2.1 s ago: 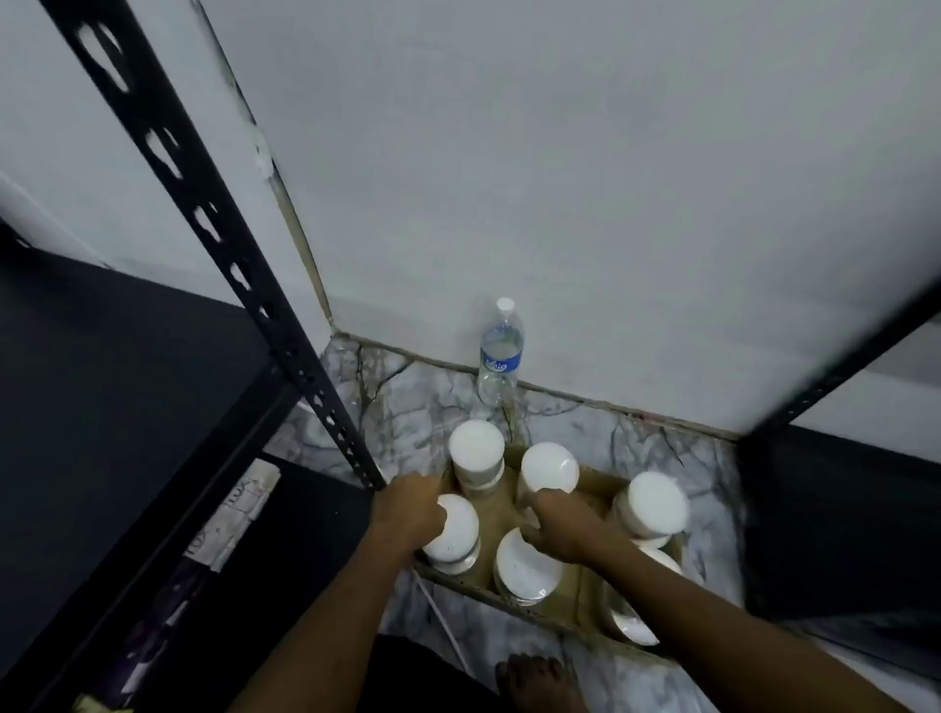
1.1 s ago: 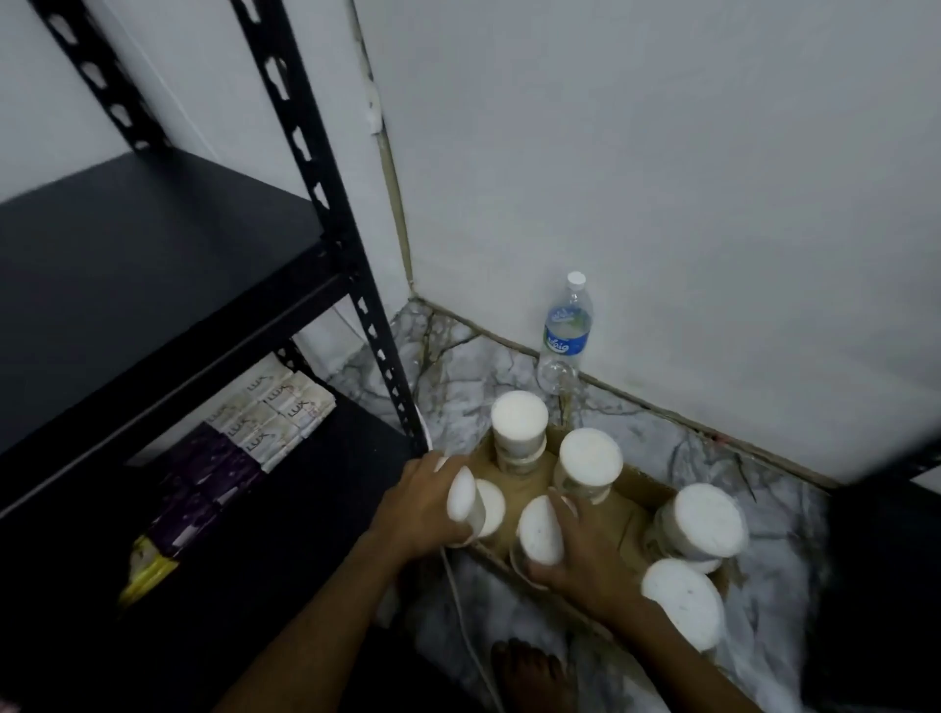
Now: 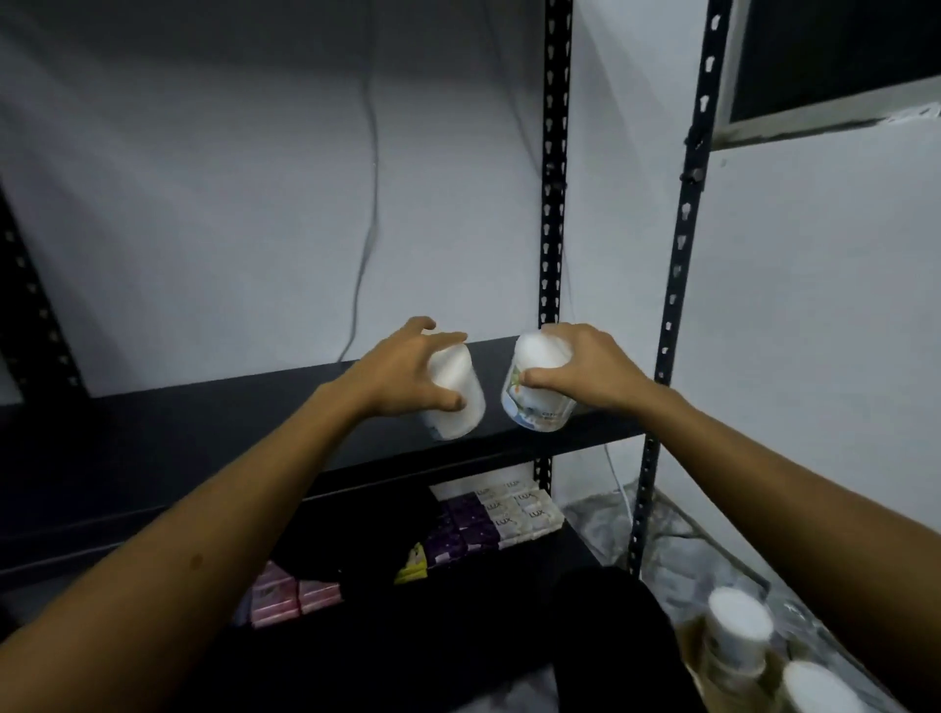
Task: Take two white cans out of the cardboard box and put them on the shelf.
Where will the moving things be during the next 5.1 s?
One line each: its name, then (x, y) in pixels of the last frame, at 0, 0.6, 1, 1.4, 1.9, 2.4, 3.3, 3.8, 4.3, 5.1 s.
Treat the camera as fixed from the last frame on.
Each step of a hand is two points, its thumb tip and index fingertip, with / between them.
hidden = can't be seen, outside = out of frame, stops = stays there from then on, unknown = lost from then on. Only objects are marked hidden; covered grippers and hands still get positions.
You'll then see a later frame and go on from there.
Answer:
white can of cotton buds: (453, 393) (293, 394) (201, 386) (154, 381) stops
white can of cotton buds: (538, 382) (358, 374) (266, 372) (217, 363) stops
left hand: (464, 405)/(462, 334) (273, 403)/(279, 373) (203, 391)/(172, 369) (156, 391)/(117, 361) (188, 414)/(185, 416) (345, 420)/(342, 427) (706, 506)/(706, 508) (813, 620)/(815, 619) (795, 671)/(801, 667) outside/(872, 706)
right hand: (521, 376)/(533, 349) (369, 361)/(364, 375) (258, 376)/(274, 356) (226, 374)/(244, 347) (275, 401)/(271, 401) (407, 415)/(402, 418) (775, 550)/(773, 539) (932, 701)/outside outside outside

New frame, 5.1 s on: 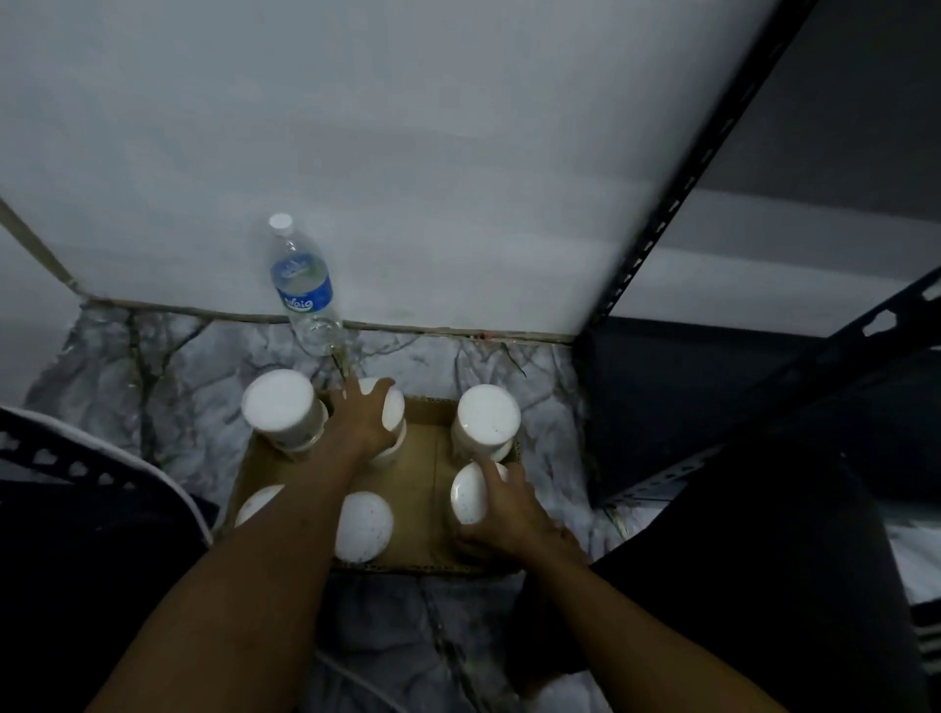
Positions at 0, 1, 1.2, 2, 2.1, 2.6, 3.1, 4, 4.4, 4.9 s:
white can of cotton buds: (381, 410) (265, 510) (209, 580) (21, 671) outside hidden hidden hidden hidden hidden
white can of cotton buds: (476, 495) (405, 550) (379, 586) (162, 530) (110, 538) hidden hidden hidden hidden hidden
left hand: (400, 435)/(391, 380) (294, 547)/(268, 471) (247, 610)/(210, 532) (75, 703)/outside outside unknown
right hand: (453, 532)/(478, 452) (371, 590)/(404, 496) (354, 619)/(386, 511) (127, 570)/(183, 428) (77, 578)/(123, 414) unknown

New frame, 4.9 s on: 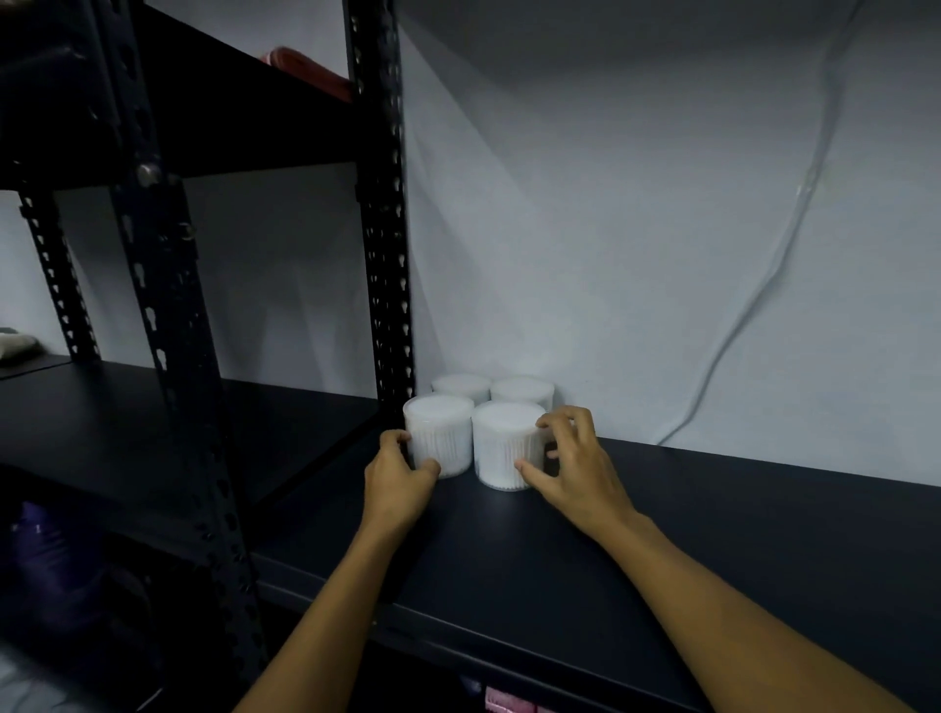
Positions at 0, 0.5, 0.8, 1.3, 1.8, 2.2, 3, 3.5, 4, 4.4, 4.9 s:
left hand: (430, 461)/(411, 435) (443, 491)/(445, 490) (469, 528)/(472, 533) (572, 594)/(577, 590) outside unknown
right hand: (517, 465)/(538, 432) (562, 500)/(569, 510) (583, 534)/(573, 528) (725, 632)/(704, 607) outside unknown

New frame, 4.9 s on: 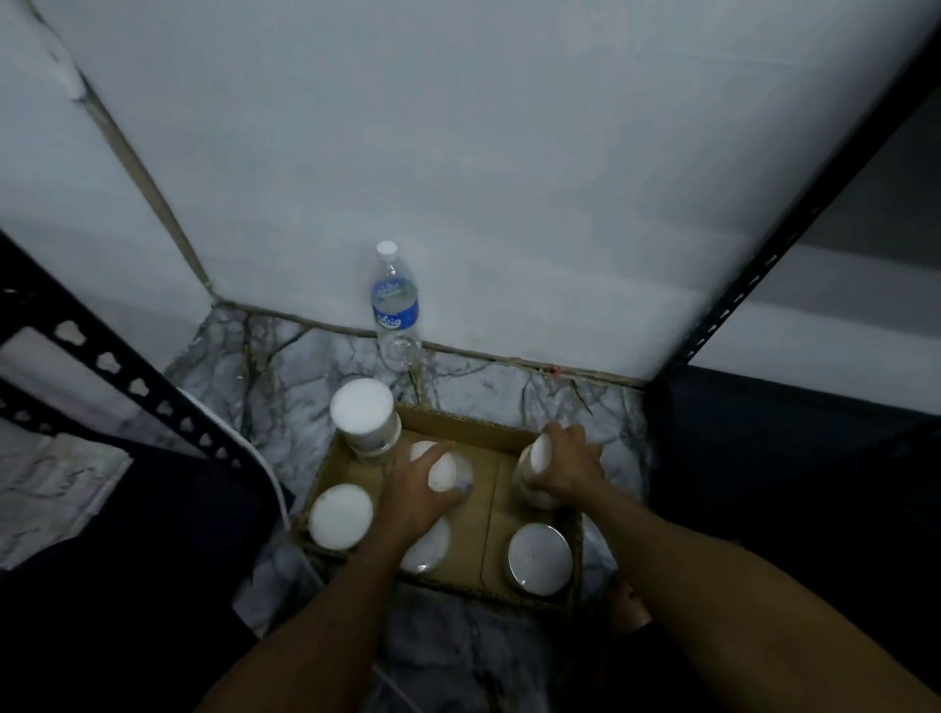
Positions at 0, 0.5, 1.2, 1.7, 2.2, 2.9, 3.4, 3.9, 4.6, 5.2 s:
white can of cotton buds: (444, 473) (405, 524) (318, 575) (273, 591) (143, 582) hidden hidden hidden hidden hidden
white can of cotton buds: (541, 462) (488, 533) (408, 556) (385, 563) (275, 542) outside hidden hidden hidden hidden
left hand: (470, 488)/(450, 447) (436, 542)/(420, 492) (343, 591)/(327, 507) (307, 584)/(280, 536) (178, 607)/(72, 514) unknown
right hand: (521, 478)/(540, 432) (479, 574)/(484, 492) (370, 542)/(418, 470) (338, 564)/(379, 490) (206, 543)/(257, 466) unknown

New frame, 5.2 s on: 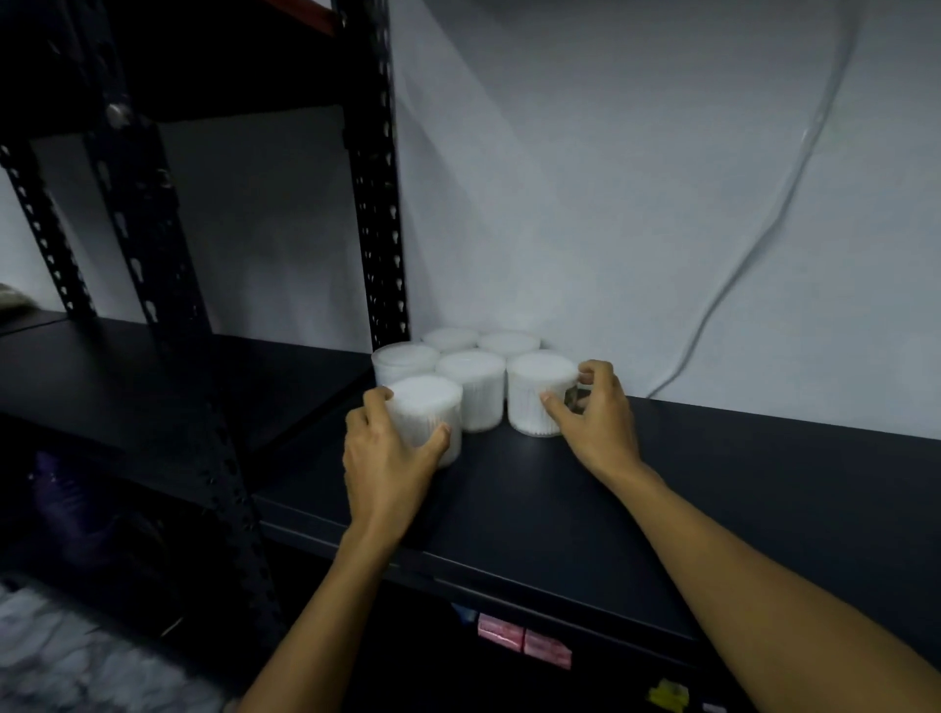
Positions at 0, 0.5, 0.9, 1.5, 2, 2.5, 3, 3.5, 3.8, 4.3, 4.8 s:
white can of cotton buds: (425, 419) (408, 413) stops
left hand: (448, 428)/(392, 392) (415, 446)/(360, 390) (447, 469)/(422, 438) (619, 535)/(612, 532) outside unknown
right hand: (544, 394)/(578, 369) (561, 416)/(568, 409) (573, 462)/(571, 449) (745, 550)/(740, 551) outside unknown

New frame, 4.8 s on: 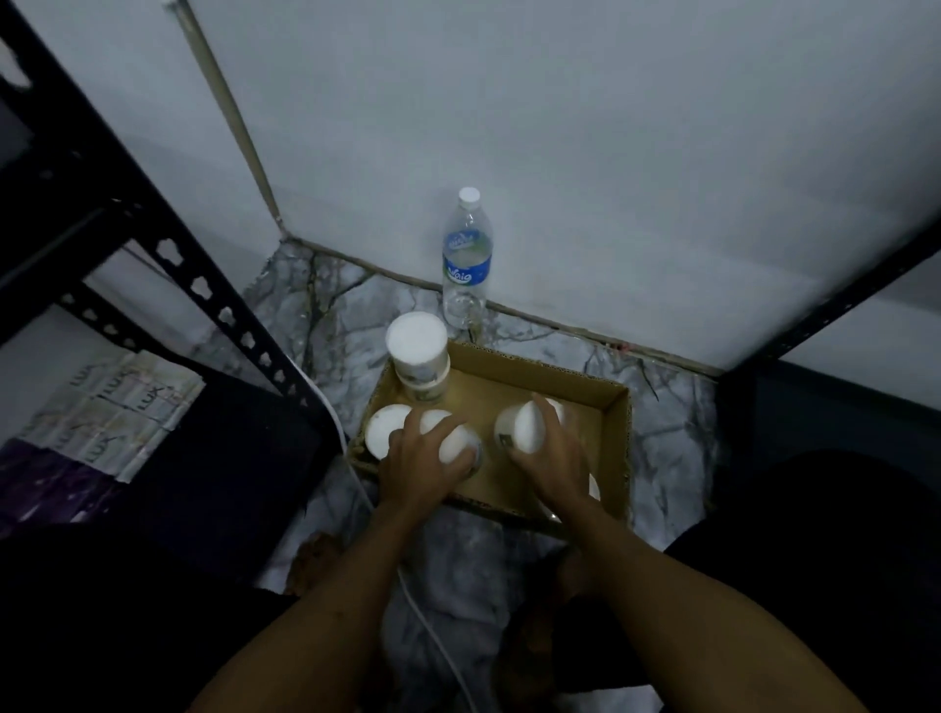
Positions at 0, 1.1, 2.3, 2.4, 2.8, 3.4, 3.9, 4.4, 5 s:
white can of cotton buds: (450, 442) (313, 508) outside outside hidden hidden hidden hidden hidden
white can of cotton buds: (526, 428) (417, 466) outside outside hidden hidden hidden hidden hidden
left hand: (474, 451)/(461, 415) (340, 545)/(293, 483) outside unknown
right hand: (501, 445)/(534, 394) (395, 518)/(410, 429) outside unknown

